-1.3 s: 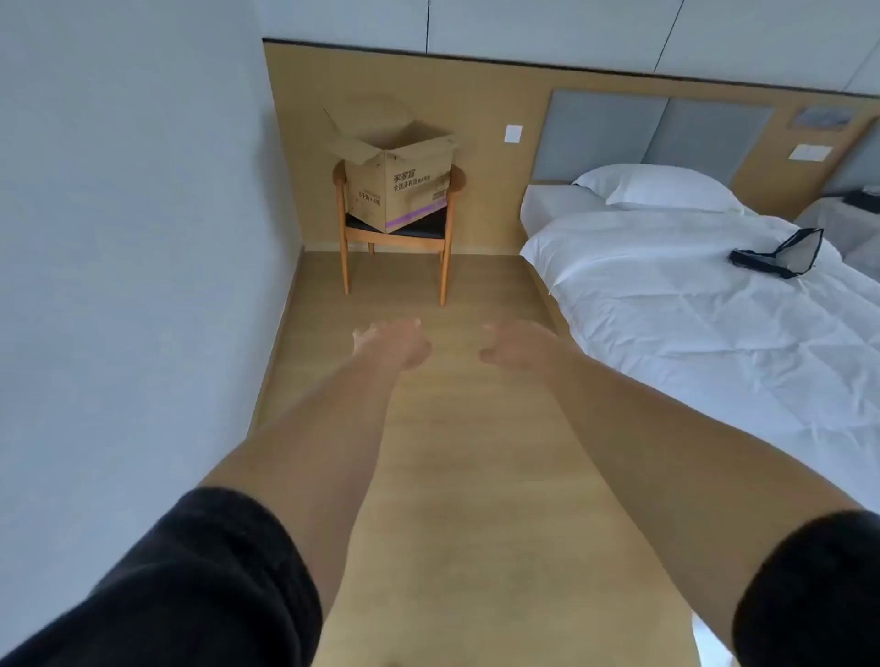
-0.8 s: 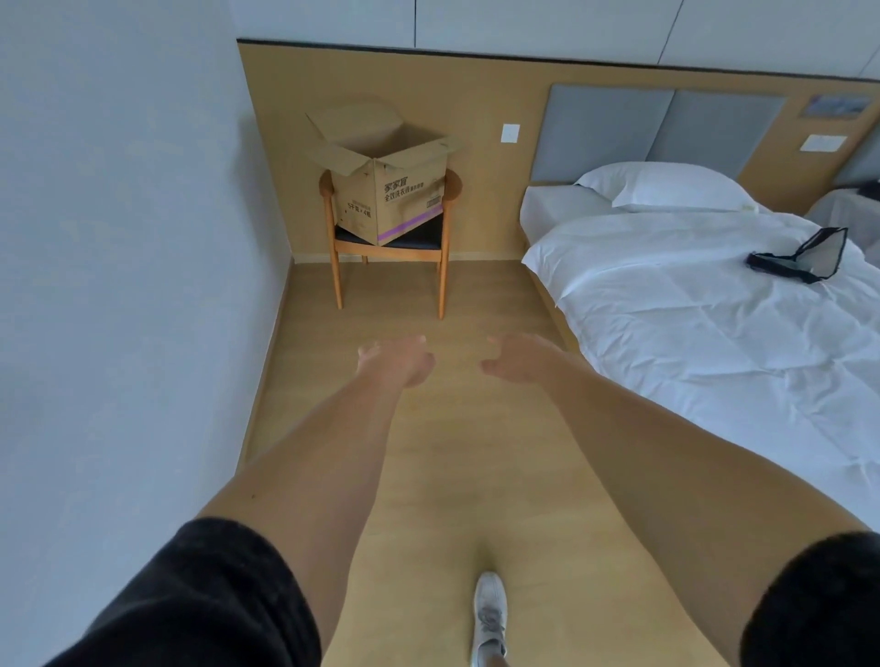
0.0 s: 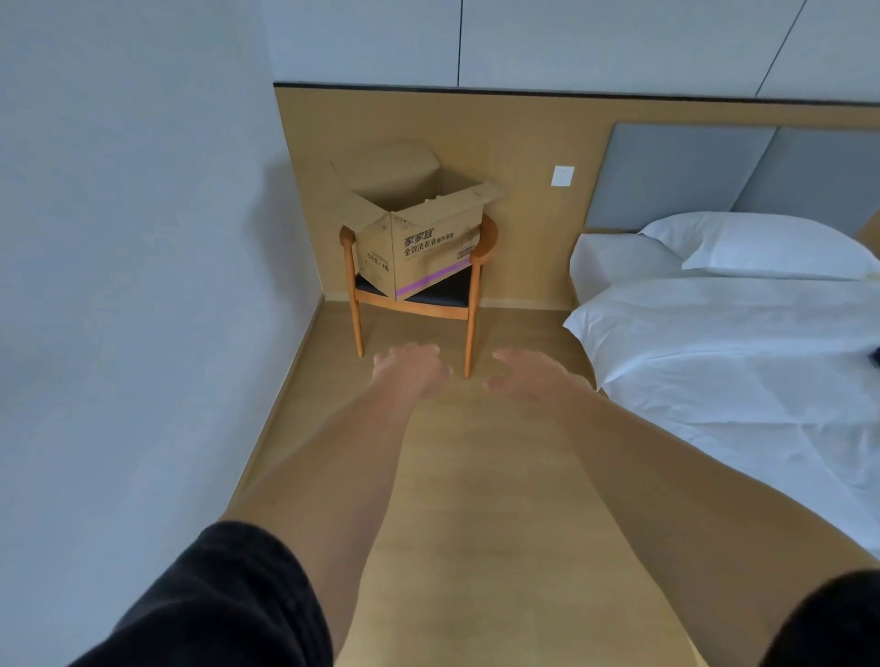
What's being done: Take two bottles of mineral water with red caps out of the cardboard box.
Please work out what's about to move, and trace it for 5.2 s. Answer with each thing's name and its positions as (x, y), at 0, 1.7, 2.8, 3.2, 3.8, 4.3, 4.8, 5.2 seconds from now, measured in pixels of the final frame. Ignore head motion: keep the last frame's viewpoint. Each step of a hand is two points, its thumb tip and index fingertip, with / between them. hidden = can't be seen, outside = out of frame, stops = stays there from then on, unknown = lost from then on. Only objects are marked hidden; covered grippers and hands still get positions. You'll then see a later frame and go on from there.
red-capped mineral water bottle: hidden hidden (423, 216) (423, 216) (422, 222) (421, 229) (417, 202) (416, 173)
red-capped mineral water bottle: hidden hidden (435, 216) (435, 216) (433, 219) (433, 226) (430, 202) (430, 167)
left hand: (445, 368)/(431, 352) (467, 178)/(458, 180) (417, 179)/(408, 181) (418, 198)/(406, 200) (420, 222)/(418, 221) (420, 229)/(417, 228) (420, 202)/(411, 201) (415, 163)/(408, 170)
right hand: (486, 380)/(498, 357) (501, 182)/(503, 180) (442, 174)/(439, 172) (434, 193)/(428, 193) (436, 219)/(428, 220) (436, 225)/(427, 226) (435, 203)/(424, 202) (424, 162)/(418, 164)

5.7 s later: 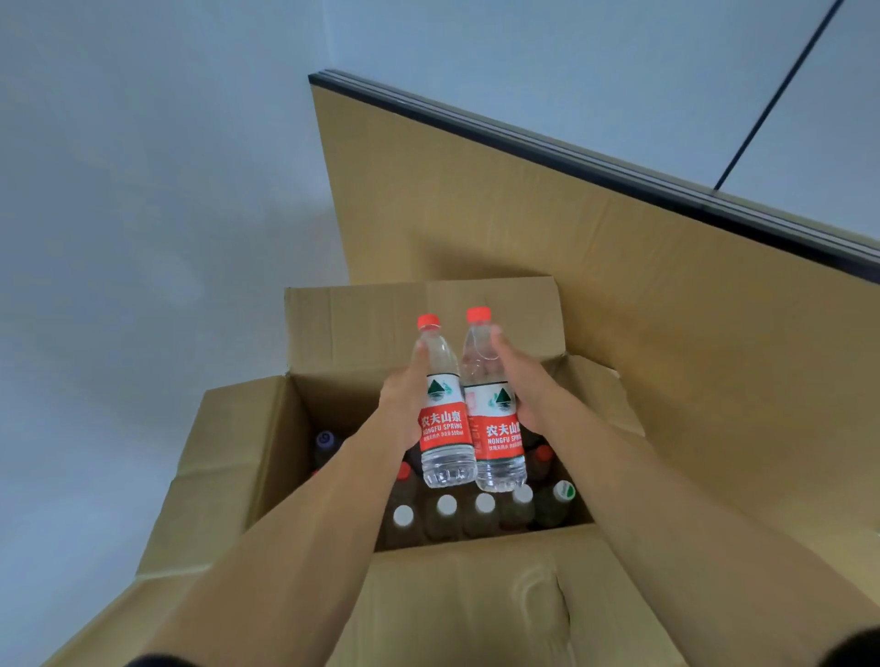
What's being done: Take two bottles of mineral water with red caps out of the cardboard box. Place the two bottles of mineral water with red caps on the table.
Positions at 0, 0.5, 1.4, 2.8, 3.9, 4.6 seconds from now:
red-capped mineral water bottle: (440, 406) (431, 411) (371, 413) hidden hidden hidden
red-capped mineral water bottle: (491, 404) (484, 412) (430, 405) hidden hidden hidden
left hand: (434, 340)/(438, 380) (452, 361)/(454, 383) (393, 371)/(393, 382) unknown
right hand: (489, 329)/(465, 357) (465, 356)/(456, 369) (405, 367)/(406, 378) unknown

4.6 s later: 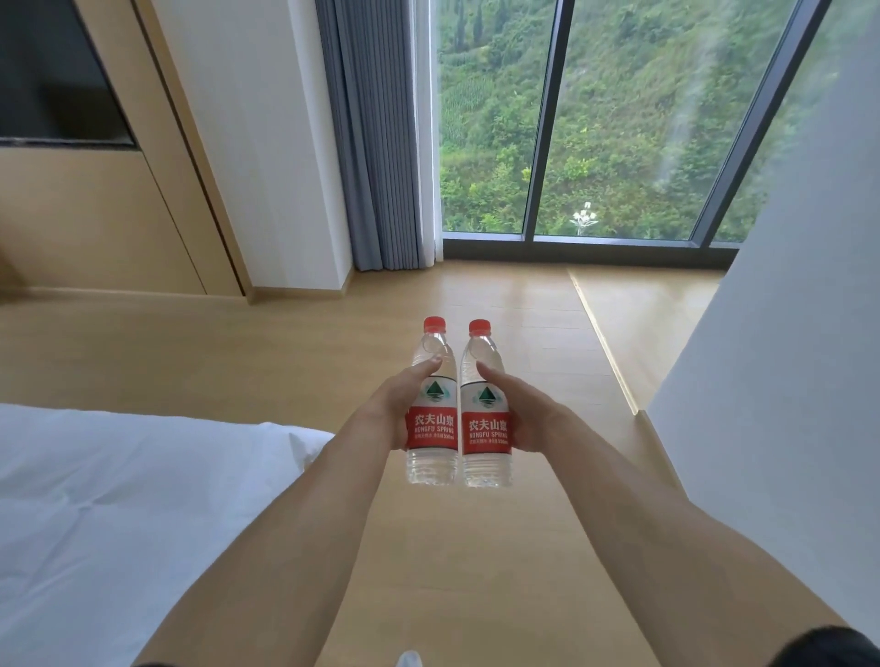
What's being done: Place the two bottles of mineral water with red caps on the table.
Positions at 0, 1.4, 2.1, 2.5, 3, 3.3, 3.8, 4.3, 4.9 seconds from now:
red-capped mineral water bottle: (433, 404) (363, 236) (296, 215) (237, 204) (179, 203) (155, 196) (105, 197) (21, 196) outside
red-capped mineral water bottle: (484, 407) (394, 234) (320, 212) (262, 201) (201, 197) (176, 189) (125, 190) (44, 185) outside
left hand: (446, 360)/(456, 390) (367, 211)/(370, 231) (295, 191)/(306, 211) (236, 183)/(244, 200) (177, 184)/(180, 200) (151, 176)/(156, 195) (99, 178)/(106, 197) (16, 175)/(28, 196) outside
right hand: (468, 366)/(455, 396) (379, 217)/(380, 236) (304, 196)/(308, 214) (245, 186)/(250, 202) (185, 186)/(189, 202) (158, 177)/(161, 194) (105, 178)/(109, 195) (21, 174)/(27, 188) outside

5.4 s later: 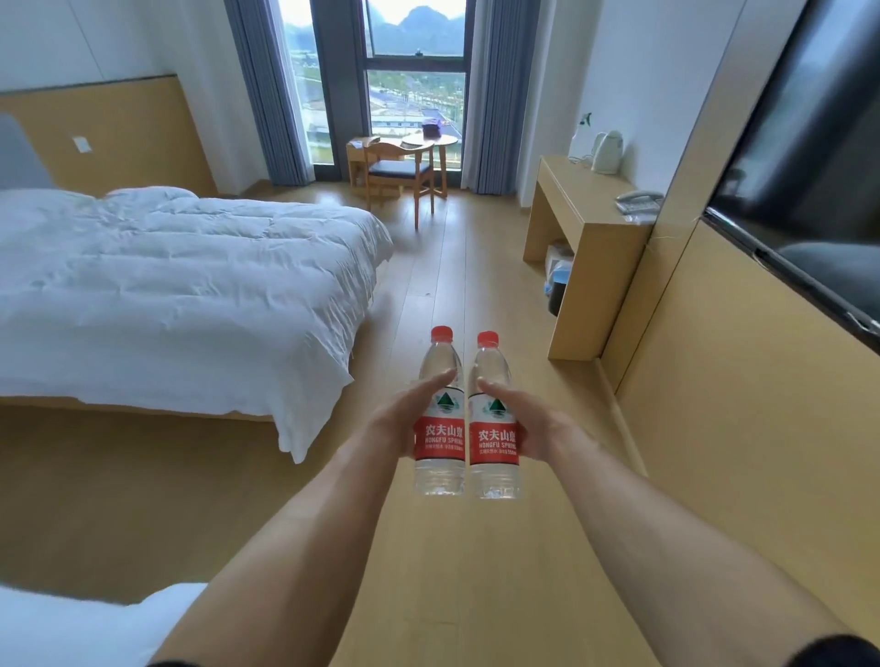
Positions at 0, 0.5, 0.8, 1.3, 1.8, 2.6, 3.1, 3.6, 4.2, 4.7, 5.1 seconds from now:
red-capped mineral water bottle: (440, 414) (425, 304) (423, 261) (429, 221) (449, 200) (470, 167) (490, 159) (518, 144) (556, 141) (581, 142) (599, 144)
red-capped mineral water bottle: (492, 418) (461, 313) (452, 270) (452, 228) (468, 202) (485, 170) (504, 162) (530, 146) (563, 144) (587, 148) (604, 153)
left hand: (464, 376)/(460, 399) (441, 277)/(445, 304) (435, 238)/(439, 261) (440, 199)/(437, 222) (458, 182)/(453, 199) (477, 153)/(476, 164) (498, 147)/(495, 156) (525, 132)/(523, 141) (562, 130)/(564, 137) (587, 133)/(591, 140) (604, 137)/(608, 141)
right hand: (470, 387)/(469, 403) (447, 286)/(452, 308) (442, 248)/(449, 263) (444, 209)/(449, 223) (461, 186)/(463, 199) (481, 156)/(482, 168) (502, 150)/(503, 160) (529, 136)/(529, 144) (562, 134)/(566, 143) (587, 139)/(594, 146) (604, 145)/(613, 153)

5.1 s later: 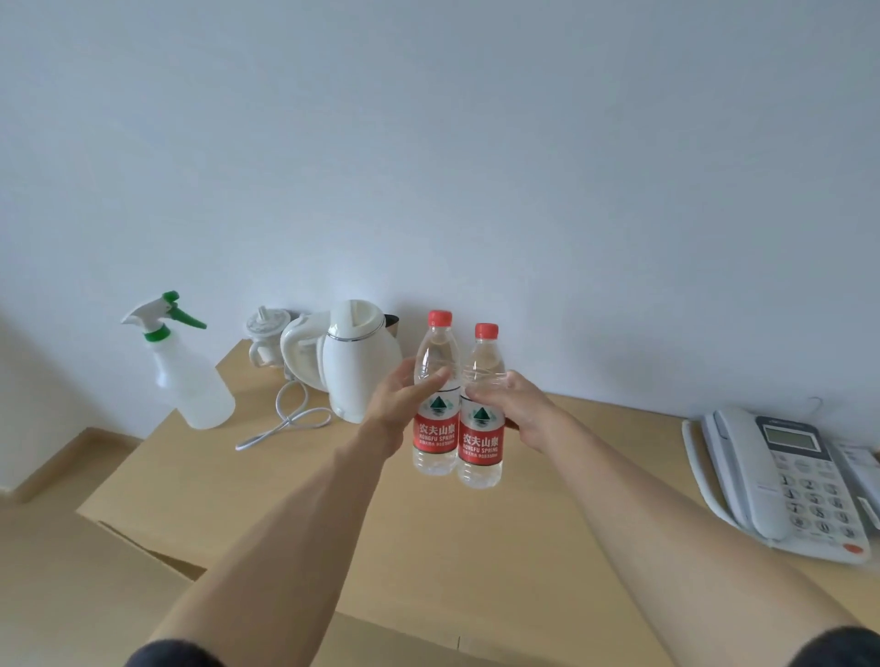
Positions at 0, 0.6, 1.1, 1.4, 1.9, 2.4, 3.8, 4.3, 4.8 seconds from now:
red-capped mineral water bottle: (437, 397) (456, 359) (455, 354) (451, 353) (445, 329) (444, 329) (444, 329) (436, 326) (436, 326)
red-capped mineral water bottle: (483, 408) (500, 370) (492, 365) (489, 364) (487, 363) (488, 351) (480, 339) (473, 348) (473, 348)
left hand: (449, 373)/(439, 363) (455, 376)/(454, 345) (456, 371)/(453, 345) (465, 357)/(446, 331) (458, 332)/(443, 312) (459, 334)/(443, 313) (457, 331)/(443, 312) (444, 287)/(443, 272) (541, 282)/(539, 268)
right hand: (459, 391)/(478, 381) (485, 381)/(503, 360) (485, 383)/(494, 354) (482, 370)/(498, 346) (482, 366)/(507, 345) (492, 352)/(510, 335) (483, 338)/(504, 325) (514, 319)/(527, 308) (576, 325)/(599, 319)

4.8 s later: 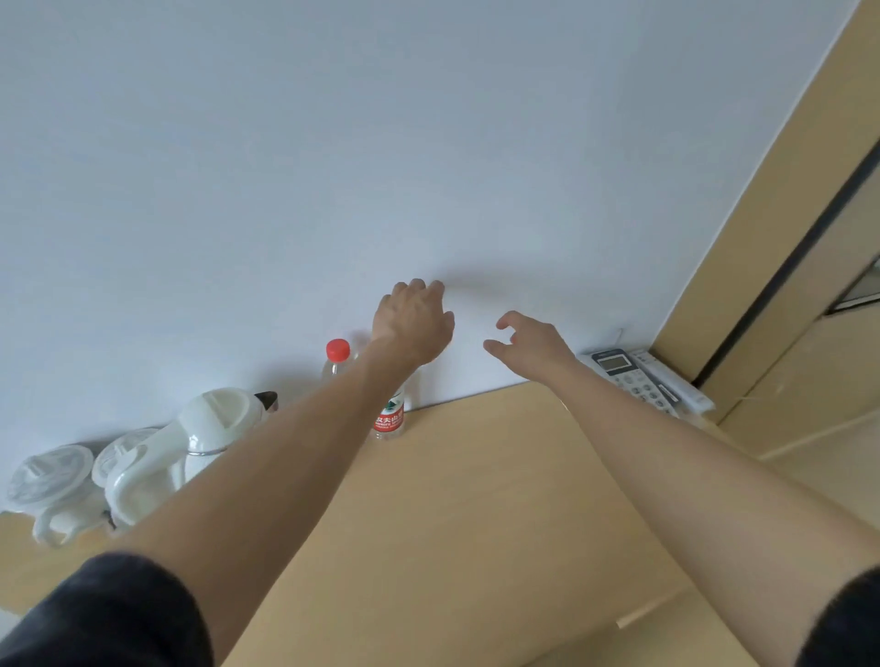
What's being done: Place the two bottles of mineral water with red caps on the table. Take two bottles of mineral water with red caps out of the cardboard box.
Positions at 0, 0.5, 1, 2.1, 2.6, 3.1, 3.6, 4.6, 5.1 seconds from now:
left hand: (445, 307)/(433, 293) (641, 355)/(628, 341) outside outside outside outside outside outside outside
right hand: (487, 338)/(499, 325) (665, 389)/(675, 379) outside outside outside outside outside outside outside

